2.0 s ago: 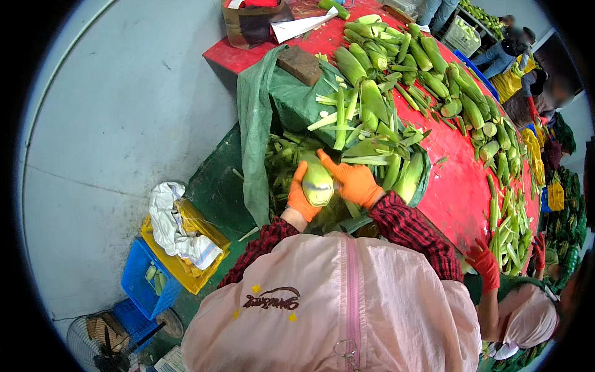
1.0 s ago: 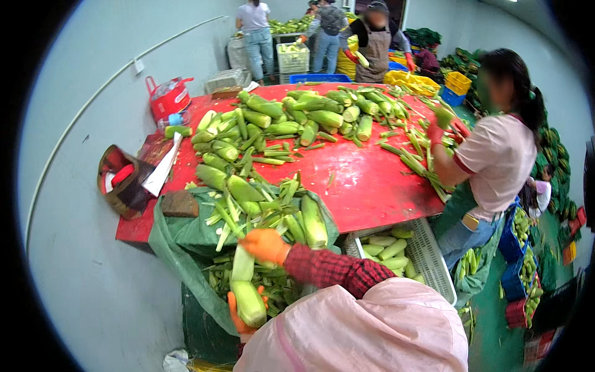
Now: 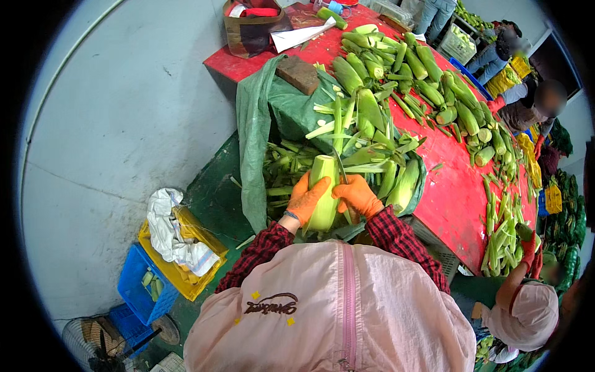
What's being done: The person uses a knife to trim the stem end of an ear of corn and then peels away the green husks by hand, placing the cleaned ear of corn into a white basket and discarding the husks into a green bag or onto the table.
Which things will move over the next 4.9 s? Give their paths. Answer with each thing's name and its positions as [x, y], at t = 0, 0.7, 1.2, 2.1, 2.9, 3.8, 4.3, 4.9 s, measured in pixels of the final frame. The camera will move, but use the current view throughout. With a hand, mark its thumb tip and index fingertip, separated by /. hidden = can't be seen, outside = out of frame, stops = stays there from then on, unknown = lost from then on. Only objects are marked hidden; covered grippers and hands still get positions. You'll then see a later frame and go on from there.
small knife with wooden handle: [341, 171] [349, 177] [345, 156] [368, 144] hidden [438, 181] [470, 207] [340, 80]
ear of corn: [323, 193] [314, 184] [308, 186] [311, 180] [310, 186] [390, 197] hidden hidden
left hand: [326, 180]/[327, 172] [314, 169]/[312, 162] [311, 172]/[311, 164] [292, 159]/[312, 152] [289, 158]/[312, 155] [351, 178]/[357, 169] [331, 119]/[323, 110] [332, 127]/[323, 115]
right hand: [334, 191]/[333, 192] [333, 199]/[330, 199] [330, 169]/[339, 160] [355, 155]/[350, 167] [321, 168]/[326, 155] [420, 184]/[406, 171] [459, 203]/[450, 202] [339, 88]/[352, 85]

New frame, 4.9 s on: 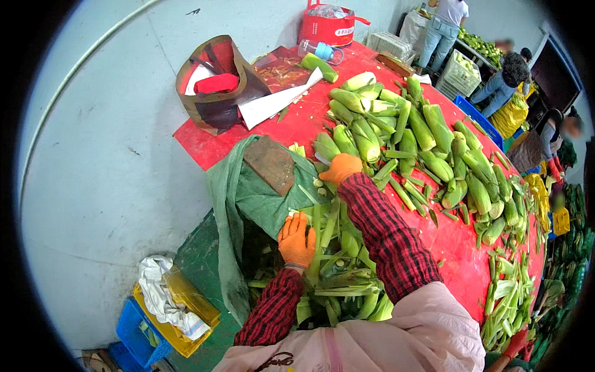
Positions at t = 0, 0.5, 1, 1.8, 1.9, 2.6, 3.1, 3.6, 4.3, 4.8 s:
small knife with wooden handle: [324, 162] [318, 158] [312, 155] [355, 294] [323, 307] [287, 337] [299, 334] [306, 321] [314, 304] [326, 308]
ear of corn: [327, 149] [307, 161] [320, 149] [327, 278] [301, 298] [280, 321] [282, 323] [269, 334] [292, 322] [295, 316]
left hand: [312, 231]/[302, 214] [312, 228]/[302, 212] [311, 228]/[301, 213] [282, 257]/[299, 239] [272, 282]/[306, 267] [262, 302]/[280, 297] [265, 304]/[287, 302] [257, 321]/[279, 315] [292, 315]/[293, 301] [305, 316]/[300, 295]
right hand: [323, 175]/[339, 165] [346, 152]/[351, 159] [304, 169]/[333, 154] [332, 304]/[323, 295] [308, 317]/[306, 308] [306, 329]/[277, 308] [298, 341]/[294, 313] [340, 283]/[338, 274] [303, 320]/[303, 316] [317, 324]/[315, 322]

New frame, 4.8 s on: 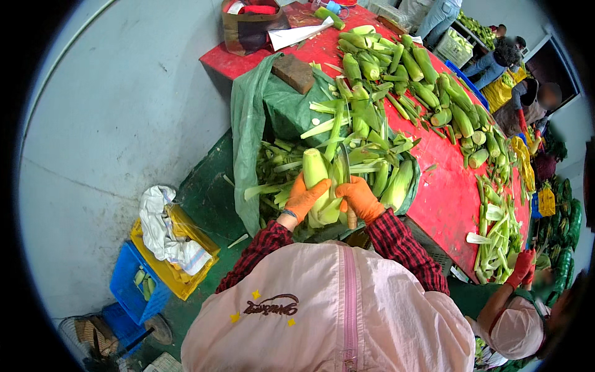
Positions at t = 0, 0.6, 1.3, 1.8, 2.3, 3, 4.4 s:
small knife with wooden handle: [347, 172] [358, 163] [372, 149] [340, 177] [345, 183] hidden hidden
ear of corn: [318, 184] [308, 185] [306, 191] [318, 162] [323, 165] [355, 181] hidden
left hand: [327, 181]/[320, 170] [315, 191]/[307, 165] [284, 174]/[316, 159] [315, 151]/[314, 153] [317, 170]/[319, 161] [326, 178]/[329, 167] [323, 127]/[318, 114]
right hand: [338, 190]/[336, 191] [332, 163]/[331, 155] [346, 157]/[340, 168] [330, 191]/[345, 152] [334, 195]/[348, 155] [357, 182]/[355, 169] [343, 86]/[357, 81]

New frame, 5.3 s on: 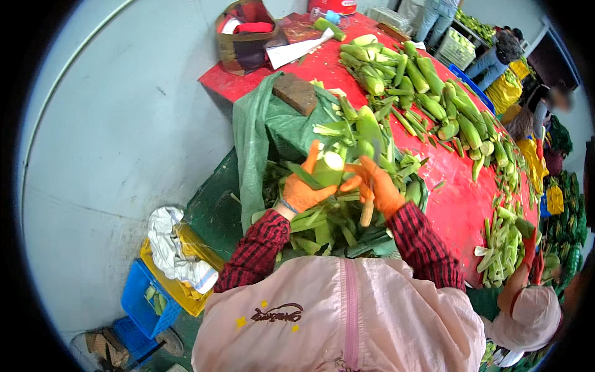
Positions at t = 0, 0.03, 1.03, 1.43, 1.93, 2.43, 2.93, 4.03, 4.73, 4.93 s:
small knife with wooden handle: [376, 160] [374, 165] [333, 222] [327, 236] [326, 222] [336, 209] [345, 198] [379, 182] hidden hidden
ear of corn: [327, 170] [315, 167] [318, 212] [321, 223] [319, 223] [315, 239] [328, 219] [321, 211] [315, 213] [316, 210]
left hand: [337, 183]/[317, 145] [328, 178]/[313, 150] [299, 187]/[319, 190] [312, 190]/[328, 199] [307, 192]/[317, 199] [300, 211]/[330, 211] [319, 192]/[325, 189] [326, 202]/[319, 185] [286, 187]/[314, 174] [288, 183]/[314, 170]
right hand: [365, 158]/[344, 172] [361, 171]/[342, 182] [334, 229]/[327, 195] [330, 239]/[321, 207] [325, 218]/[320, 205] [378, 157]/[376, 160] [327, 212]/[331, 211] [364, 200]/[364, 202] [341, 202]/[337, 197] [351, 202]/[347, 196]

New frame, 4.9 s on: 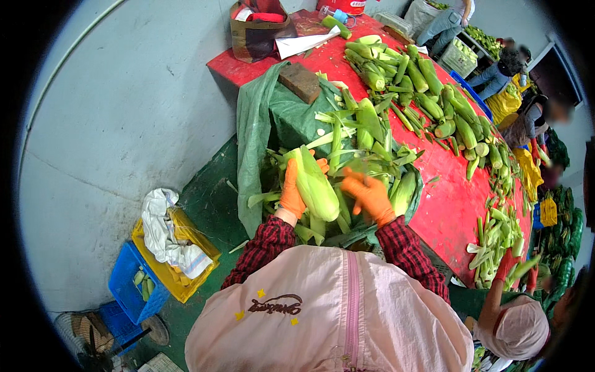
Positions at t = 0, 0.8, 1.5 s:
ear of corn: [314, 185] [329, 181] [341, 177]
left hand: [289, 160]/[314, 152] [320, 161]/[327, 157] [330, 172]/[334, 171]
right hand: [348, 182]/[344, 178] [336, 199]/[336, 201] [344, 207]/[366, 171]

